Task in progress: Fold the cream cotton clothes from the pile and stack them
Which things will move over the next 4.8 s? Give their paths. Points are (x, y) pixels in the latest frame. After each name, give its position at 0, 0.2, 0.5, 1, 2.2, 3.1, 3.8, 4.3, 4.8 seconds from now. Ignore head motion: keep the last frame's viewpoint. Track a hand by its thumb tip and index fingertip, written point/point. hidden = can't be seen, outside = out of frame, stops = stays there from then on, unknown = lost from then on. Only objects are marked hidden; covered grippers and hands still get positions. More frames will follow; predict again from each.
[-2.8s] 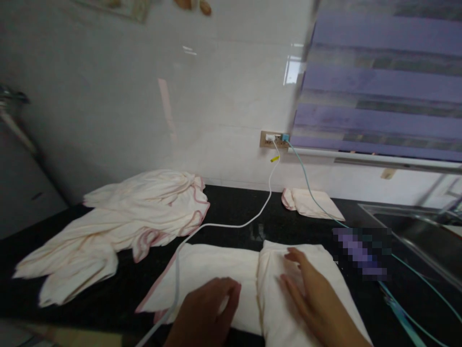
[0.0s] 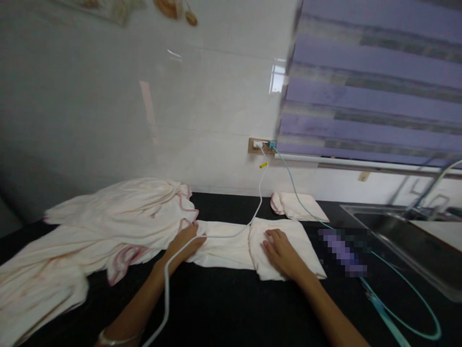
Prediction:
cream cotton trousers with pink trim: (253, 249) (250, 248) (252, 248) (262, 248) (285, 247) (281, 244) (280, 245) (284, 248) (276, 250)
right hand: (265, 244)/(263, 237) (266, 244)/(263, 237) (260, 252)/(257, 239) (251, 258)/(249, 241) (288, 248)/(284, 252) (299, 236)/(301, 230) (304, 228)/(306, 218) (263, 245)/(259, 228) (282, 235)/(285, 228)

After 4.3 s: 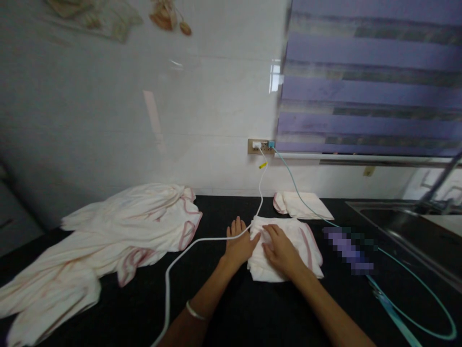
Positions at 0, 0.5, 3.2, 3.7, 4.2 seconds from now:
cream cotton trousers with pink trim: (287, 247) (280, 250) (255, 249) (257, 239) (253, 238)
left hand: (258, 234)/(245, 223) (263, 236)/(265, 233) unknown
right hand: (266, 245)/(261, 228) (286, 235)/(289, 227) (270, 218)/(263, 221) (273, 216)/(265, 220) (274, 221)/(271, 217)

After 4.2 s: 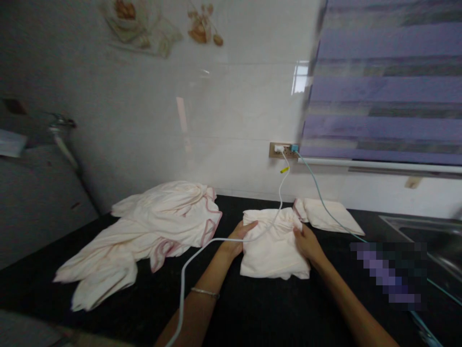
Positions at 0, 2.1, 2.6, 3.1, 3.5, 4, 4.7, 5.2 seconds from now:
cream cotton trousers with pink trim: (273, 244) (326, 213) stops
left hand: (260, 224)/(261, 219) (307, 198)/(299, 196) (285, 210)/(282, 216) (267, 239)/(264, 247) (267, 246)/(267, 252) (270, 250)/(272, 250) (270, 254)/(270, 252) (269, 250)/(269, 252)

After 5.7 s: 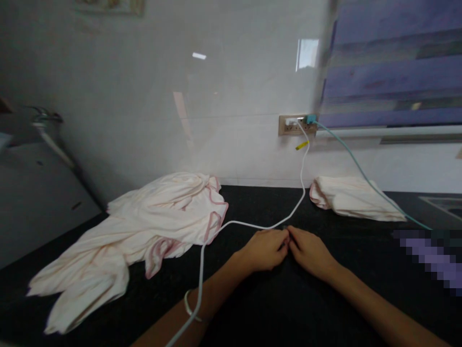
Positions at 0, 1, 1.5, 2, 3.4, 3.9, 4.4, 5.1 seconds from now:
cream cotton shirt with pink trim: (204, 206) hidden hidden (208, 204) (233, 220) (241, 225) (249, 229) (260, 223)
right hand: (291, 241)/(289, 244) (292, 242)/(289, 243) (291, 241)/(288, 243) (292, 241)/(288, 242) (278, 259)/(270, 223) (277, 263)/(261, 243) (280, 249)/(279, 248) (306, 223)/(305, 225)

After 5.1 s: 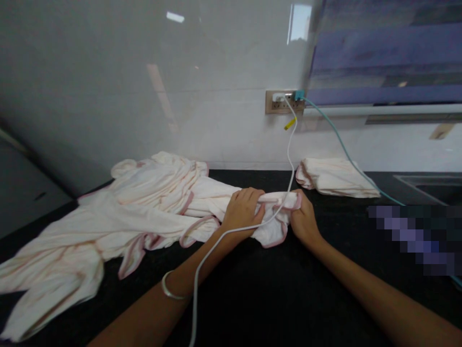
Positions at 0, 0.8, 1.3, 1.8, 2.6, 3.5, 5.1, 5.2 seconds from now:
cream cotton shirt with pink trim: (242, 204) (235, 204) (235, 207) (236, 207) (253, 213) (261, 219) (330, 282) (333, 282)
left hand: (263, 206)/(264, 197) (259, 203)/(254, 206) unknown
right hand: (289, 203)/(288, 204) (267, 222)/(266, 204) (265, 233)/(262, 205) (268, 230)/(261, 210) (286, 207)/(287, 204) (298, 198)/(299, 188) stops

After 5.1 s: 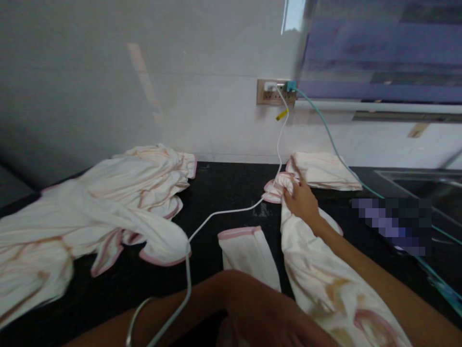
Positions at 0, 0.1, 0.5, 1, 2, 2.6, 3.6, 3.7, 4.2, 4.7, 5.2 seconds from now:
cream cotton shirt with pink trim: (314, 270) (317, 270) (311, 272) (311, 272) (298, 270) (288, 272) (275, 263) (273, 263) (269, 272) (266, 273) (264, 280)
right hand: (285, 190)/(289, 180) (285, 190)/(289, 180) (270, 198)/(268, 197) (281, 191)/(277, 187) (256, 215)/(255, 211) (240, 250)/(247, 245) (274, 198)/(275, 193) (271, 202)/(271, 200) (255, 271)/(259, 271) unknown

